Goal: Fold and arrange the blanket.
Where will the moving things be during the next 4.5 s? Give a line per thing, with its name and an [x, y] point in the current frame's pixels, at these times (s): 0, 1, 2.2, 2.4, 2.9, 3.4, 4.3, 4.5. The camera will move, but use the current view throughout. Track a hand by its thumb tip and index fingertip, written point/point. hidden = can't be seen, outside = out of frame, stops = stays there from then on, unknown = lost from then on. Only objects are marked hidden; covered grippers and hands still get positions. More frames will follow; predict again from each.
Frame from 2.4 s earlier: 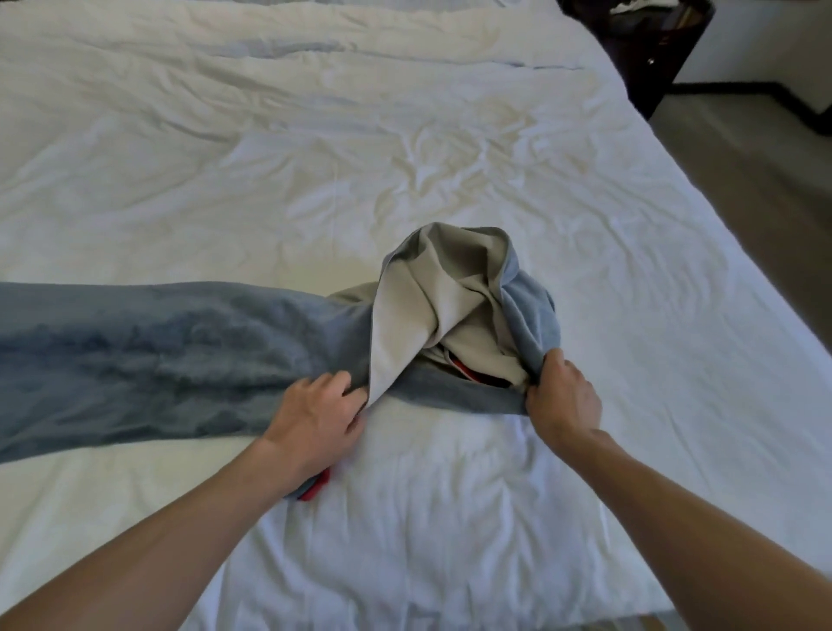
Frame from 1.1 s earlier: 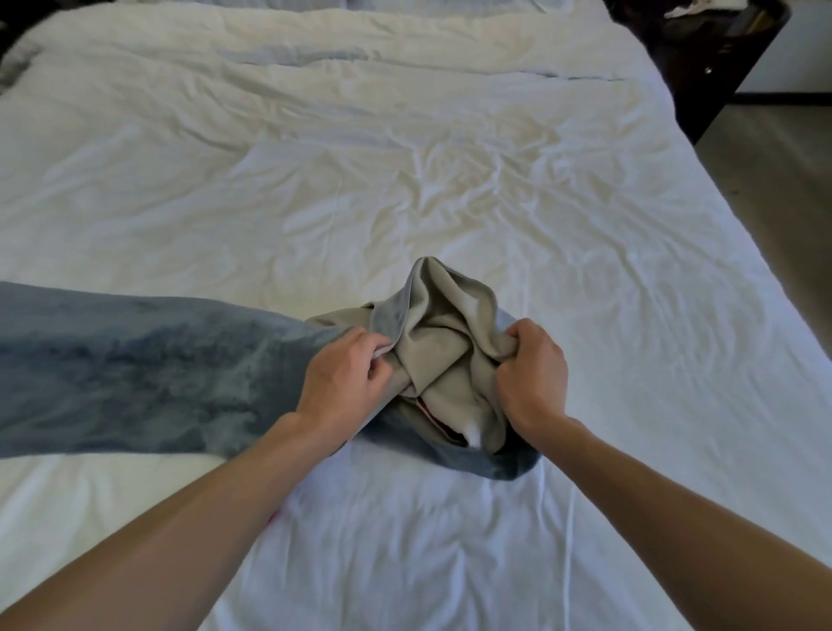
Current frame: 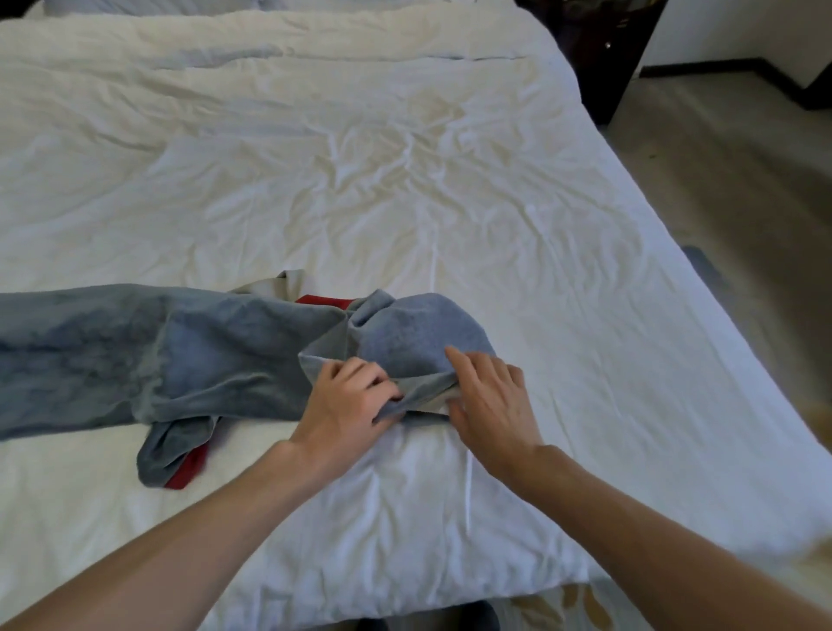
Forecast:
grey-blue blanket with red border: [260, 354] [235, 342] [263, 301] [267, 305] [259, 310] [247, 342] [260, 339] [263, 336]
left hand: [392, 416]/[391, 403] [342, 318]/[333, 300] [361, 292]/[358, 268] [384, 291]/[383, 277] [371, 305]/[367, 307] [360, 350]/[346, 354] [354, 322]/[358, 321] [355, 316]/[357, 318]
right hand: [459, 403]/[449, 366] [415, 321]/[413, 298] [402, 276]/[400, 281] [428, 279]/[428, 287] [398, 283]/[402, 300] [371, 322]/[386, 312] [415, 336]/[422, 344] [418, 325]/[423, 333]

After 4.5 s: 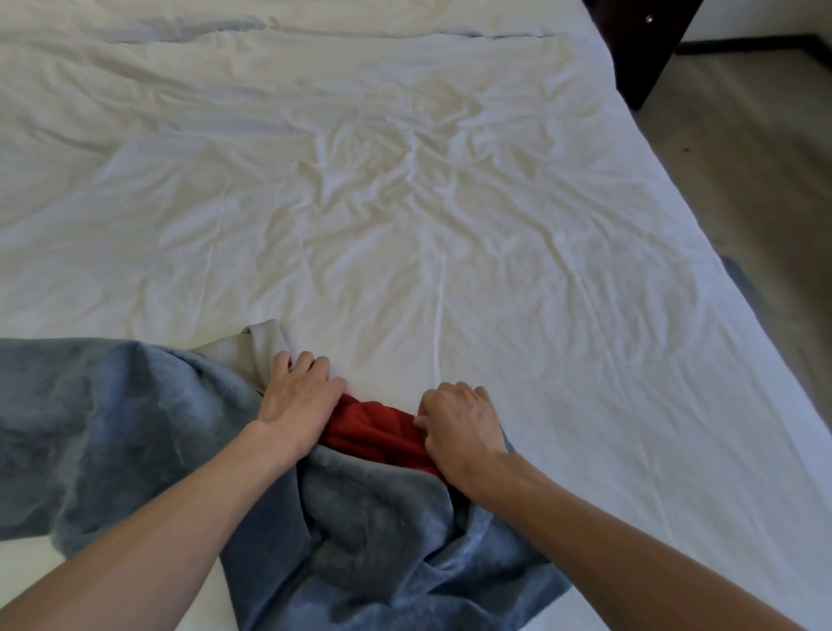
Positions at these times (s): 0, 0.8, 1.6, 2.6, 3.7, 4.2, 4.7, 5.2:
grey-blue blanket with red border: [214, 429] [343, 476] [350, 428] [351, 455] [488, 482] [440, 498] [493, 482] [489, 510]
left hand: [339, 387]/[342, 386] [430, 310]/[432, 313] [549, 375]/[558, 352] [573, 355]/[560, 361] [651, 394]/[643, 377] [641, 433]/[615, 405] [644, 435]/[607, 405] [631, 562]/[590, 540]
right hand: [417, 408]/[423, 418] [512, 380]/[500, 395] [579, 386]/[580, 336] [591, 369]/[560, 360] [727, 392]/[730, 393] [678, 406]/[656, 379] [704, 421]/[668, 382] [697, 476]/[678, 483]

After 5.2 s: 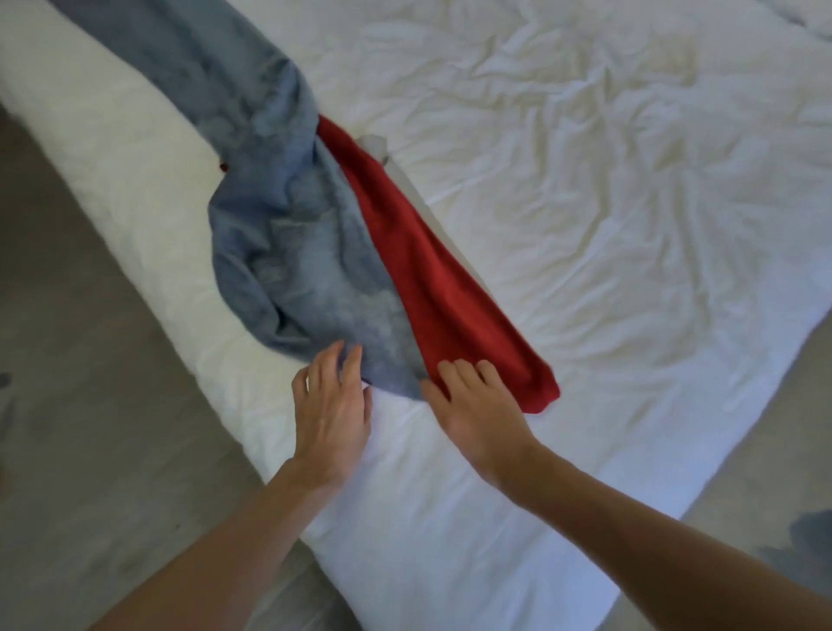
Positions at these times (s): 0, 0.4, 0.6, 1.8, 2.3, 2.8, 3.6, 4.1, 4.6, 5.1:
grey-blue blanket with red border: [299, 234] [277, 230] [286, 205] [291, 217] [297, 228] [285, 222] [305, 218] [327, 210] [328, 211] [337, 228]
left hand: [362, 398]/[352, 353] [353, 370]/[334, 315] [365, 352]/[348, 301] [329, 392]/[346, 368] [374, 373]/[386, 359] [368, 312]/[378, 315] [491, 356]/[486, 326] [520, 296]/[520, 298] [535, 281]/[526, 283] [556, 328]/[550, 280]
right hand: [452, 400]/[441, 399] [496, 326]/[488, 313] [545, 266]/[544, 265] [451, 331]/[444, 326] [518, 356]/[546, 311] [491, 347]/[502, 308] [573, 365]/[551, 333] [521, 345]/[544, 315] [530, 328]/[517, 334] [591, 402]/[592, 418]

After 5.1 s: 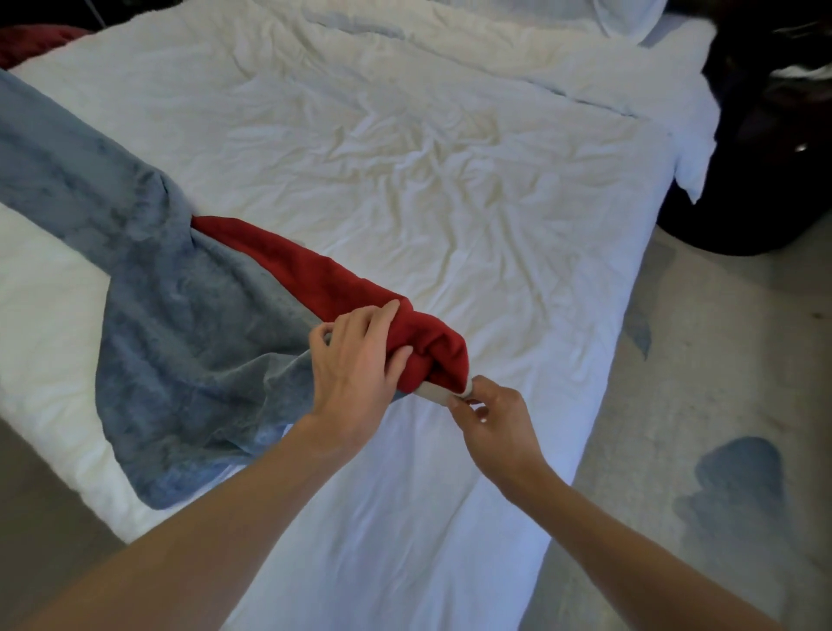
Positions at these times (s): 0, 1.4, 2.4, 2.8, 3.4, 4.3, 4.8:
grey-blue blanket with red border: [189, 299] [207, 370] [242, 381] [272, 366] [267, 380] [280, 374] [280, 387]
left hand: [405, 343]/[391, 305] [456, 472]/[454, 487] [464, 504]/[451, 473] [468, 491]/[471, 488] [494, 494]/[491, 497] [464, 556]/[457, 520] [446, 496]/[453, 499]
right hand: [451, 398]/[454, 410] [445, 448]/[429, 481] [562, 473]/[569, 496] [588, 452]/[571, 460] [521, 503]/[531, 508] [549, 536]/[548, 514] [519, 511]/[515, 491]

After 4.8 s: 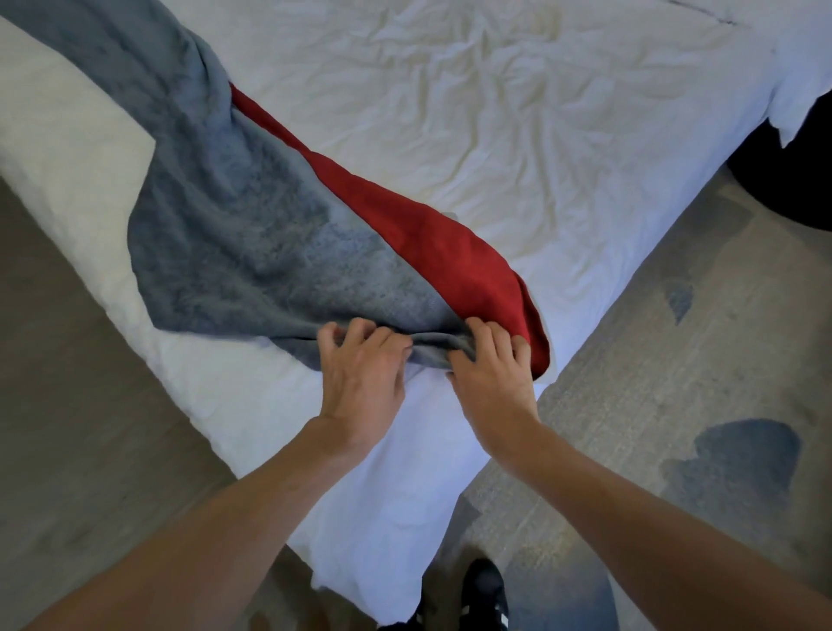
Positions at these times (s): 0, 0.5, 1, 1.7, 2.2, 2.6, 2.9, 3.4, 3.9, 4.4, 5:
grey-blue blanket with red border: [254, 215] [249, 214] [230, 223] [216, 220] [243, 242] [290, 280] [309, 281] [315, 266] [312, 266] [316, 276] [332, 293]
left hand: [394, 349]/[401, 353] [406, 377]/[405, 369] [419, 424]/[403, 402] [395, 405]/[392, 410] [403, 446]/[405, 439] [427, 478]/[424, 461] [462, 435]/[451, 423] [440, 401]/[432, 396] [406, 384]/[403, 388] [430, 399]/[418, 399] [537, 487]/[527, 442]
right hand: [469, 389]/[468, 370] [479, 393]/[485, 400] [477, 393]/[480, 413] [437, 423]/[440, 394] [498, 434]/[480, 437] [560, 453]/[527, 438] [551, 442]/[543, 427] [528, 448]/[495, 399] [529, 433]/[499, 400] [559, 463]/[541, 443] [572, 459]/[569, 445]

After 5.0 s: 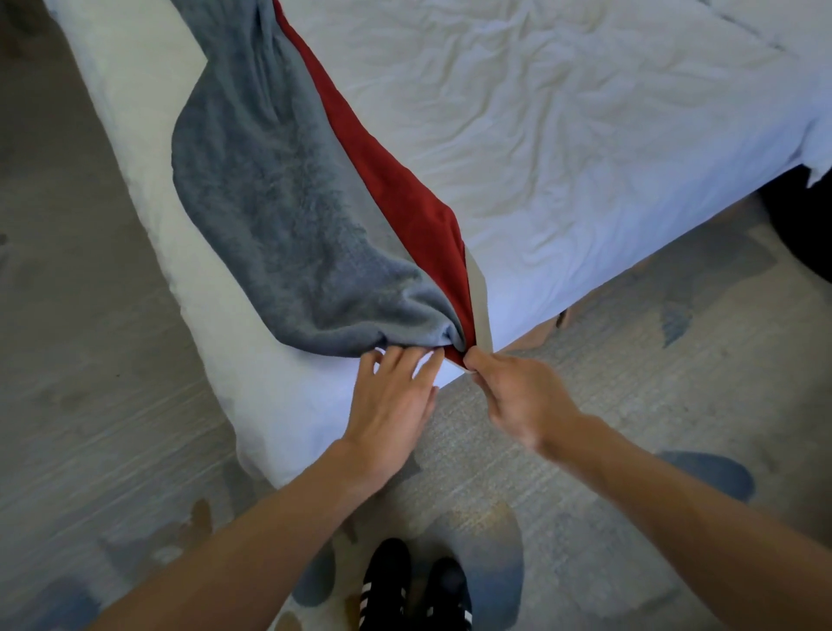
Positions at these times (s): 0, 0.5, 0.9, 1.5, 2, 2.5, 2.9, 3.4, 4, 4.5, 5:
grey-blue blanket with red border: [286, 176] [292, 172] [286, 167] [297, 178] [318, 173] [322, 188] [315, 194] [316, 198] [310, 209] [308, 200] [285, 160]
left hand: [431, 398]/[431, 355] [412, 352]/[412, 336] [440, 373]/[439, 359] [456, 388]/[454, 372] [515, 395]/[503, 401] [492, 449]/[490, 452] [449, 472]/[446, 456] [445, 511]/[444, 510] [405, 394]/[399, 387] [384, 341]/[367, 353] [313, 257]/[292, 238]
right hand: [465, 378]/[466, 367] [462, 371]/[463, 357] [468, 385]/[475, 385] [508, 389]/[515, 390] [519, 384]/[522, 392] [562, 428]/[563, 409] [573, 460]/[554, 457] [592, 498]/[590, 489] [510, 514]/[512, 503] [447, 397]/[447, 390] [428, 259]/[429, 242]

